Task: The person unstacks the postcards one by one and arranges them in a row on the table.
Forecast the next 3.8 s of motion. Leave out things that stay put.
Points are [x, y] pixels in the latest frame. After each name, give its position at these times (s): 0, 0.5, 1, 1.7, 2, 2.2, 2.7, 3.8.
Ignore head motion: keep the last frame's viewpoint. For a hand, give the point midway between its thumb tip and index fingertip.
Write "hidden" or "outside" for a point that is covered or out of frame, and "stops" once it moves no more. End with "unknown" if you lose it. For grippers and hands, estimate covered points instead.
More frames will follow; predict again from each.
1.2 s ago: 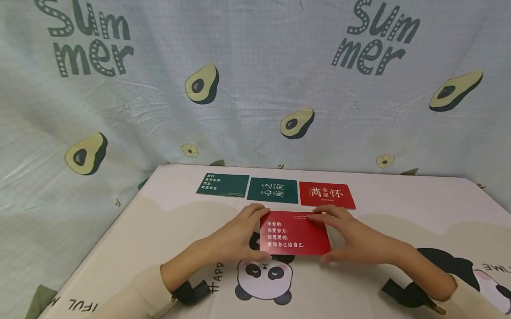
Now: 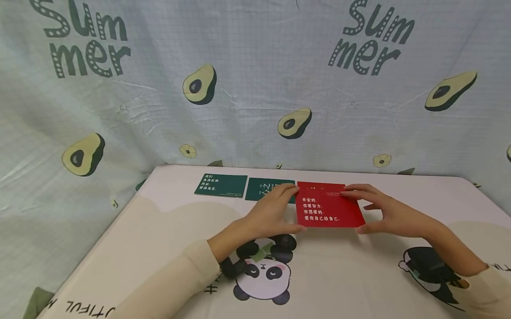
red postcard with lines of white text: [329, 209] [348, 205] [363, 202] [379, 199] stops
left hand: [298, 209] [318, 203] [336, 201] [350, 199] stops
right hand: [346, 211] [362, 208] [377, 207] [391, 204] stops

